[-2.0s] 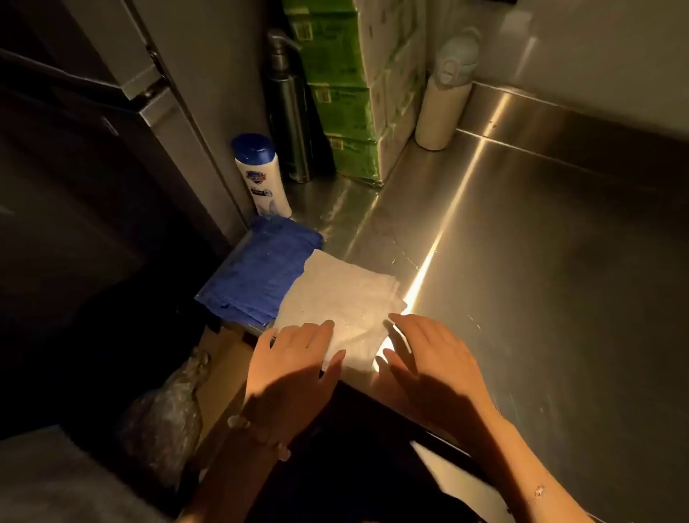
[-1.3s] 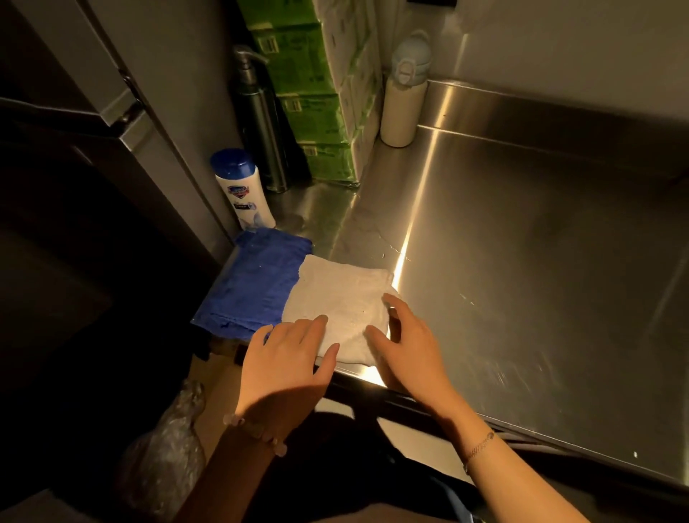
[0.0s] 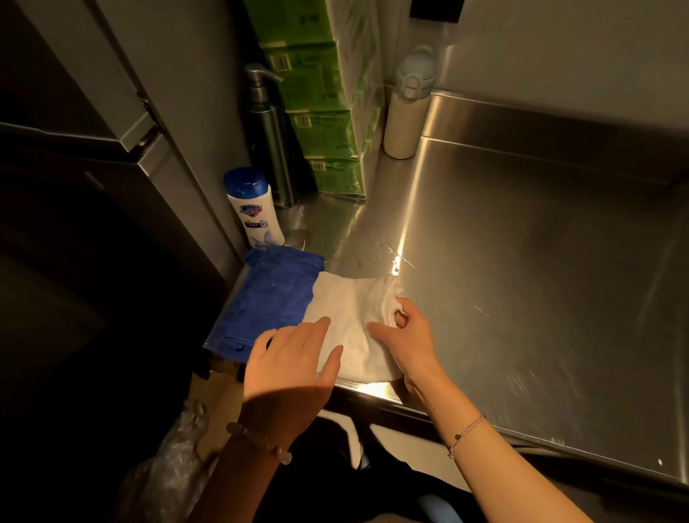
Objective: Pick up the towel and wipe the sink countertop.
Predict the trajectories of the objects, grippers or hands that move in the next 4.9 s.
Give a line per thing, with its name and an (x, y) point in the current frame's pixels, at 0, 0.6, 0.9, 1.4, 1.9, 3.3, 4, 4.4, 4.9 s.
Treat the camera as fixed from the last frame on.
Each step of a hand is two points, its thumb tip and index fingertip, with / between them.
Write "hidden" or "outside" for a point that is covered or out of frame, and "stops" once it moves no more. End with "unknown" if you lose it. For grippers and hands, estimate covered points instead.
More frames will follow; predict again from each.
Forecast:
small white towel: (356, 325) (417, 306) (442, 322) (609, 384) outside hidden hidden hidden hidden
left hand: (339, 345)/(324, 327) (354, 311)/(343, 287) (386, 316)/(376, 288) (540, 349)/(520, 315) outside unknown
right hand: (367, 323)/(376, 300) (414, 284)/(425, 267) (453, 296)/(462, 278) (644, 362)/(657, 347) outside unknown

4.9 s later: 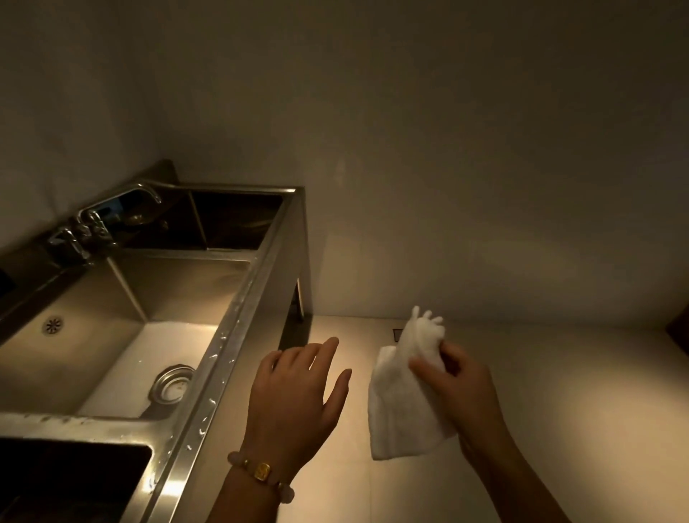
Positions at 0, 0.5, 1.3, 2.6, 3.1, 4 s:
small white towel: (406, 391) (383, 252) (344, 180) (248, 167) (243, 185) (237, 216)
left hand: (348, 370)/(334, 350) (348, 241)/(338, 238) (318, 172)/(313, 174) (232, 166)/(221, 176) (230, 191)/(220, 201) (230, 221)/(225, 232)
right hand: (409, 354)/(413, 346) (381, 235)/(383, 233) (342, 172)/(343, 167) (238, 164)/(235, 158) (234, 184)/(232, 179) (229, 214)/(228, 214)

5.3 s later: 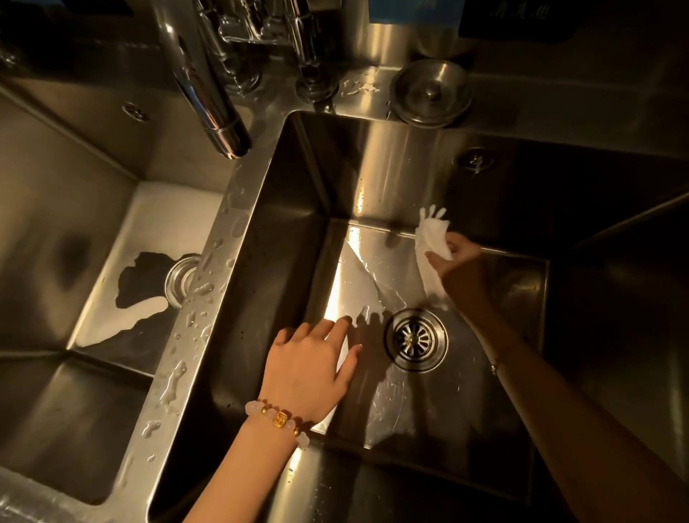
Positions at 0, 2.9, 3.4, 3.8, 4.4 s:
small white towel: (433, 254) (357, 260) (364, 295) (370, 327) (382, 384)
left hand: (361, 341)/(351, 308) (323, 397)/(313, 389) (321, 392)/(310, 402) (321, 403)/(310, 409) (331, 420)/(318, 414)
right hand: (427, 253)/(434, 241) (345, 273)/(352, 259) unknown

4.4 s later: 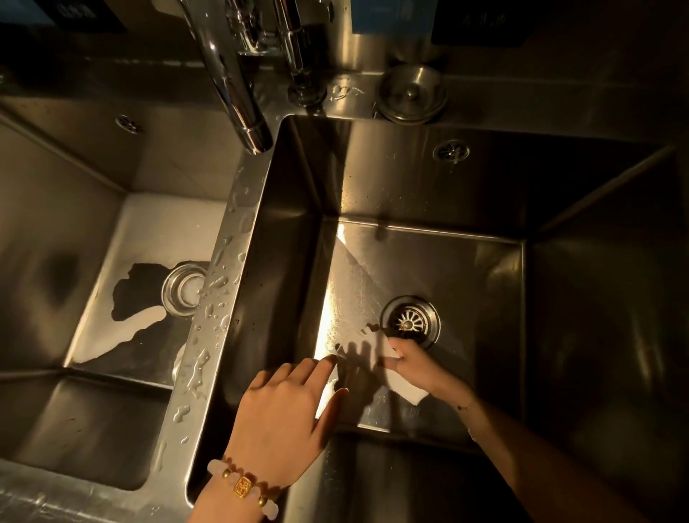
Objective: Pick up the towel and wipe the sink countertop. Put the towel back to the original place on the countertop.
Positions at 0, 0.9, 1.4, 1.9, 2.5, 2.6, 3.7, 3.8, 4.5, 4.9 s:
small white towel: (384, 364) (456, 331) (500, 352) (517, 417) outside outside hidden hidden outside outside
left hand: (347, 389)/(332, 390) (369, 359)/(350, 320) (392, 373)/(370, 312) (336, 479)/(331, 341) outside unknown
right hand: (377, 360)/(380, 354) (467, 301)/(467, 288) (513, 309)/(527, 283) (527, 371)/(587, 316) unknown

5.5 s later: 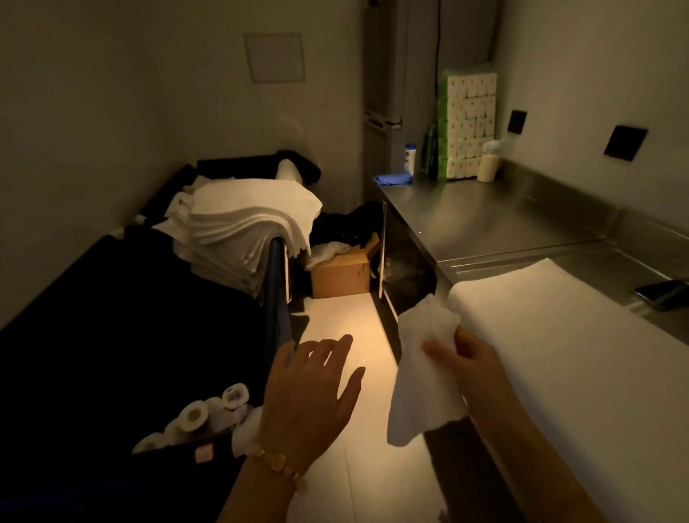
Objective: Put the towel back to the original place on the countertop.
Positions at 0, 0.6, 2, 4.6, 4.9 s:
small white towel: (425, 370) (404, 201) (381, 129) (391, 160) (393, 169)
left hand: (360, 367)/(345, 347) (372, 223)/(362, 222) (365, 154)/(363, 155) (385, 168)/(387, 185) (388, 185)/(383, 191)
right hand: (425, 337)/(428, 327) (403, 214)/(405, 208) (390, 150)/(391, 145) (409, 182)/(410, 183) (409, 185)/(414, 188)

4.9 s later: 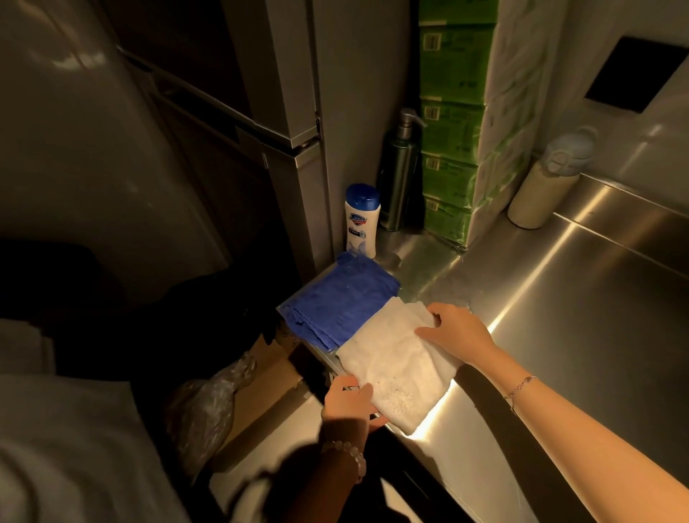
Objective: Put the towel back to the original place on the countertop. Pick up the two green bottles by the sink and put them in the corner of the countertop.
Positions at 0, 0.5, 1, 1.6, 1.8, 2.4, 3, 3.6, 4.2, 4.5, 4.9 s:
small white towel: (397, 362) (402, 367) (418, 388) (418, 388) (418, 388) (418, 388) (418, 388) hidden hidden hidden hidden
left hand: (373, 371)/(349, 369) (371, 391)/(354, 384) (371, 322)/(363, 300) (431, 304)/(422, 274) (434, 296)/(426, 267) (527, 320)/(526, 282) outside unknown
right hand: (413, 325)/(424, 322) (422, 328)/(438, 320) (451, 306)/(458, 283) (514, 323)/(532, 293) (529, 330)/(558, 300) (653, 392)/outside unknown

